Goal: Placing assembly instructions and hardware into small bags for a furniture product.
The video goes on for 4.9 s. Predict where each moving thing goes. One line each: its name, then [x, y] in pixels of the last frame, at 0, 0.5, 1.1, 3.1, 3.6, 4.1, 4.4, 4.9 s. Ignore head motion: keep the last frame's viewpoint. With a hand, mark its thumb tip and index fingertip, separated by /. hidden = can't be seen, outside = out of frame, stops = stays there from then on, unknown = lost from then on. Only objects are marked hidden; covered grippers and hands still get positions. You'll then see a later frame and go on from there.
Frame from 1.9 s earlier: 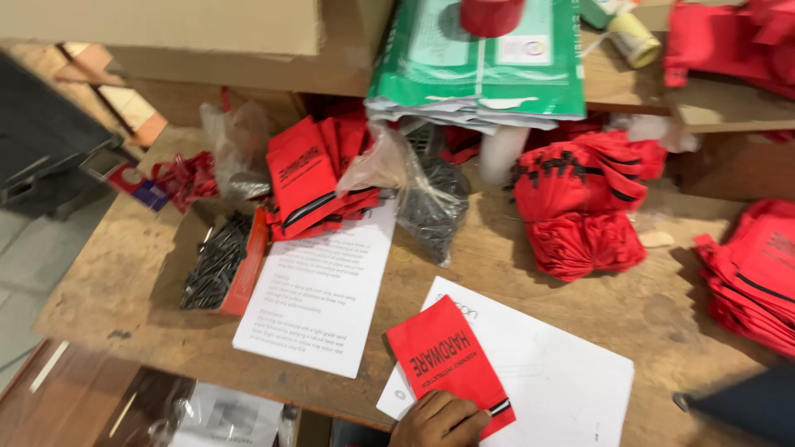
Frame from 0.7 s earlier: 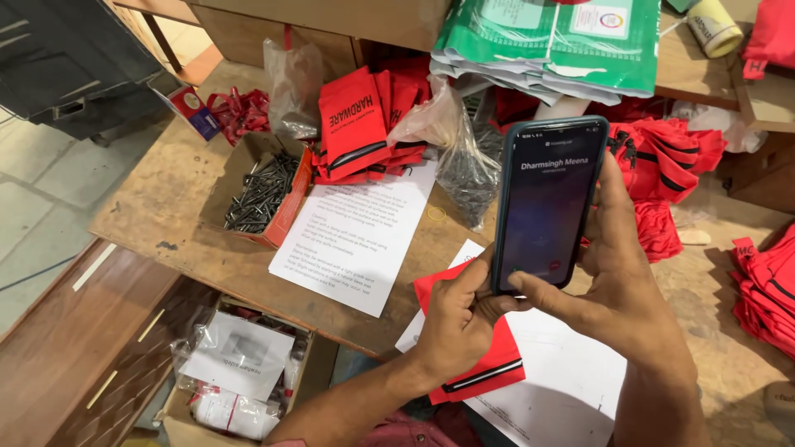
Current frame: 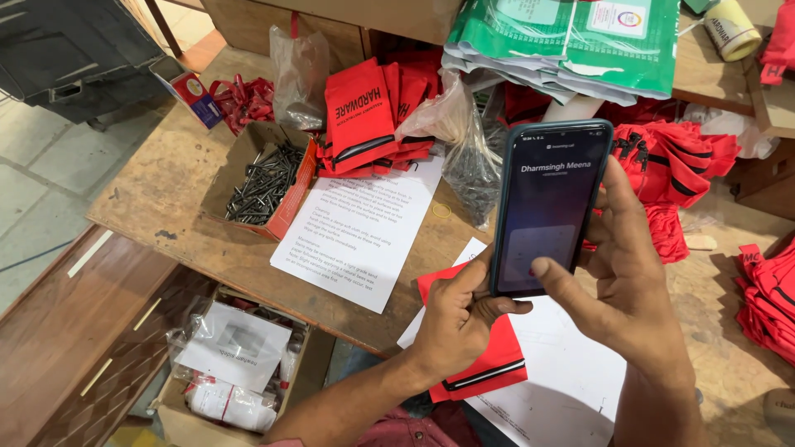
smartphone in dark blue case: [550, 209] [548, 215] [550, 210] hidden hidden outside [715, 423] [698, 419]
left hand: [511, 295]/[516, 245] [505, 297]/[514, 245] [508, 296]/[515, 243] [489, 421]/[494, 388] [490, 419]/[494, 390] [493, 411]/[499, 383] [492, 413]/[499, 383] [489, 407]/[496, 374]

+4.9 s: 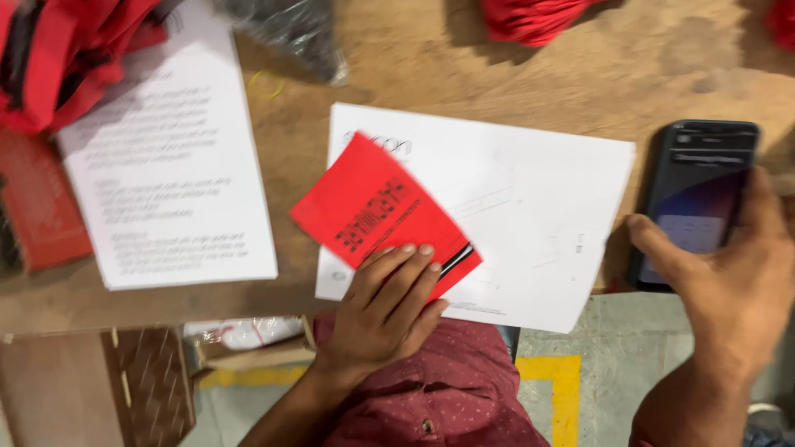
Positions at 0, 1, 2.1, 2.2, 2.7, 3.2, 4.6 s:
smartphone in dark blue case: [696, 202] [619, 260] stops
red HARDWARE zip pouch: [383, 214] [375, 214] [32, 156] stops
swoon assembly diagram sheet: [491, 217] [491, 217] [491, 217] [491, 217] [491, 217] [470, 193] [434, 196]
wood care text sheet: [168, 168] [168, 168] [168, 168] [168, 168] [168, 168] [168, 168] [173, 197]
left hand: [441, 296]/[433, 264] [402, 325]/[349, 271] [367, 283]/[377, 253] [363, 277]/[374, 251] [372, 266]/[373, 247] [351, 258]/[366, 241] [247, 256]/[242, 255]
right hand: [633, 228]/[724, 183] [481, 251]/[467, 230] [461, 309]/[463, 249] [467, 306]/[466, 252] [471, 303]/[467, 263] [478, 287]/[479, 270] [508, 202]/[516, 199]

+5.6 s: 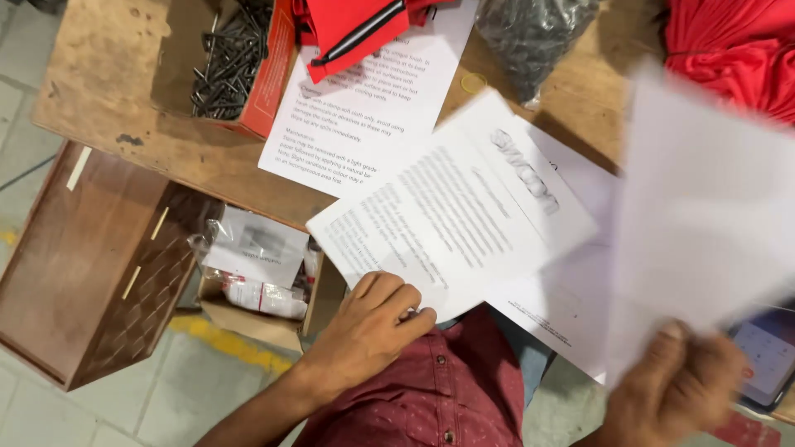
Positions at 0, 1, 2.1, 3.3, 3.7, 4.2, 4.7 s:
swoon assembly diagram sheet: [702, 217] [510, 241] [586, 242] [553, 269] [573, 234] [593, 201] [550, 203]
wood care text sheet: [450, 209] [449, 141] hidden [432, 271] [499, 220] hidden hidden
left hand: [408, 330]/[427, 317] [378, 261]/[379, 240] [394, 254]/[402, 247] [424, 219]/[417, 189] [449, 220]/[436, 196] [452, 205]/[434, 175] [430, 196]/[431, 174]
right hand: [650, 332]/[652, 331] [500, 328]/[492, 285] [607, 279]/[695, 225] [689, 252]/[710, 255] [690, 245]/[722, 251] [647, 236]/[691, 220] [674, 242]/[692, 239]

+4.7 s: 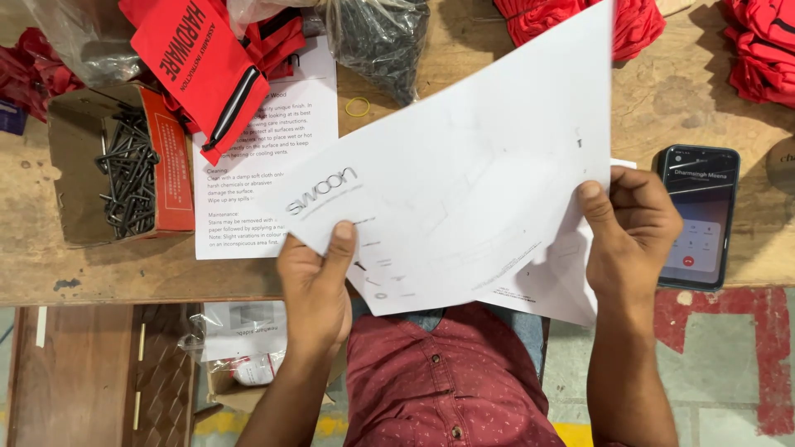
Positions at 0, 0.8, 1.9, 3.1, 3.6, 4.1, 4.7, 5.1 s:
swoon assembly diagram sheet: [466, 192] [430, 227] [436, 235] [433, 194] [436, 200] [439, 266] [466, 174] [464, 187]
wood care text sheet: hidden [479, 175] [436, 235] [433, 194] [436, 200] [439, 266] [466, 174] [464, 187]
left hand: [345, 228]/[342, 206] [352, 232]/[375, 217] [392, 222]/[413, 212] [408, 210]/[409, 187] [400, 225]/[410, 190] [389, 241]/[410, 186] [497, 283]/[489, 228] [488, 292]/[489, 250]
right hand: [584, 189]/[599, 181] [522, 239]/[510, 197] [459, 269]/[481, 192] [447, 213]/[471, 180] unknown

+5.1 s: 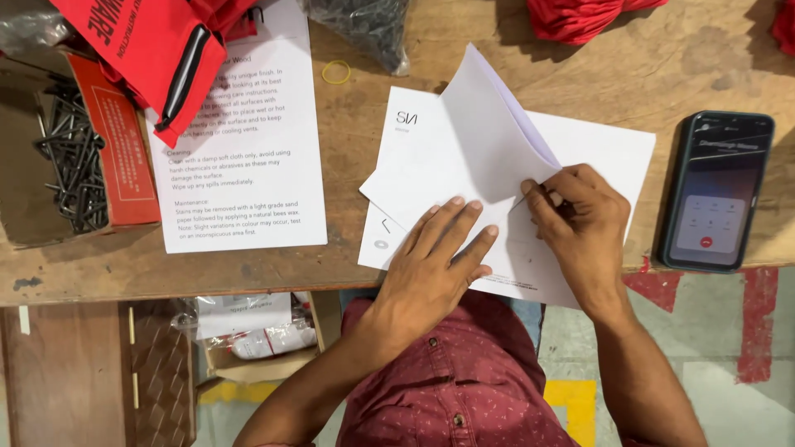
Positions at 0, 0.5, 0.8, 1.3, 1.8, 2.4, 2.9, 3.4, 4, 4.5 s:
swoon assembly diagram sheet: [462, 155] [437, 178] [437, 182] [432, 176] [434, 174] [443, 178] [430, 179] [424, 180] [415, 179] [436, 186]
wood care text sheet: [462, 155] [437, 178] [437, 182] [432, 176] [434, 174] [443, 178] [430, 179] [424, 180] [415, 179] [436, 186]
left hand: [490, 276]/[492, 229] [460, 282]/[457, 257] [453, 265]/[440, 247] [447, 259]/[462, 243] [452, 264]/[458, 247] [463, 267]/[450, 253] [471, 260]/[473, 212] [470, 259]/[473, 212] [468, 262]/[459, 242] [468, 261]/[472, 211]
right hand: [527, 186]/[534, 195] [512, 221]/[473, 206] [501, 231]/[462, 216] [507, 229]/[458, 217] [505, 237]/[460, 221] [533, 218]/[522, 185] [504, 229]/[488, 193] [484, 216]/[483, 172] [449, 177]/[441, 124] [523, 244]/[521, 206]

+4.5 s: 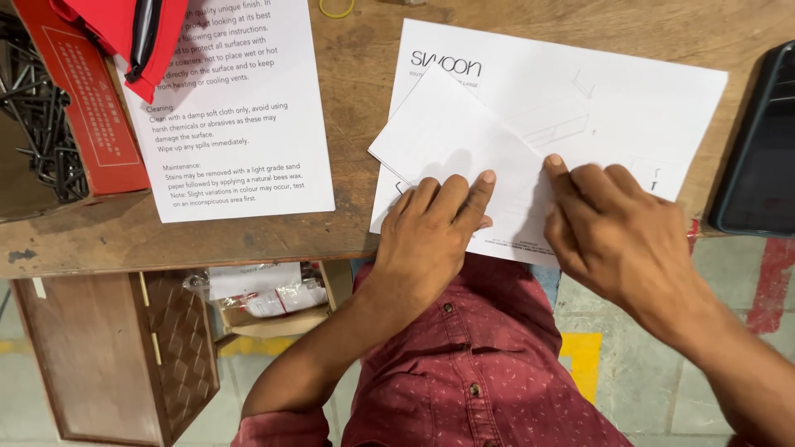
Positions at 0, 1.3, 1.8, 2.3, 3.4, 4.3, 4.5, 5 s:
swoon assembly diagram sheet: [453, 143] [500, 191] [505, 183] [505, 189] [695, 136] [617, 93] stops
wood care text sheet: [453, 143] [500, 191] [505, 183] [505, 189] [695, 136] [617, 93] stops
red HARDWARE zip pouch: hidden hidden hidden hidden [444, 113] [488, 119] [491, 103] [470, 107]
left hand: [489, 226]/[495, 170] [445, 178]/[437, 169] [445, 176]/[438, 163] [446, 177]/[440, 163] [550, 192]/[537, 145] [497, 224]/[509, 192] [469, 229]/[480, 202] [497, 194]/[490, 177]

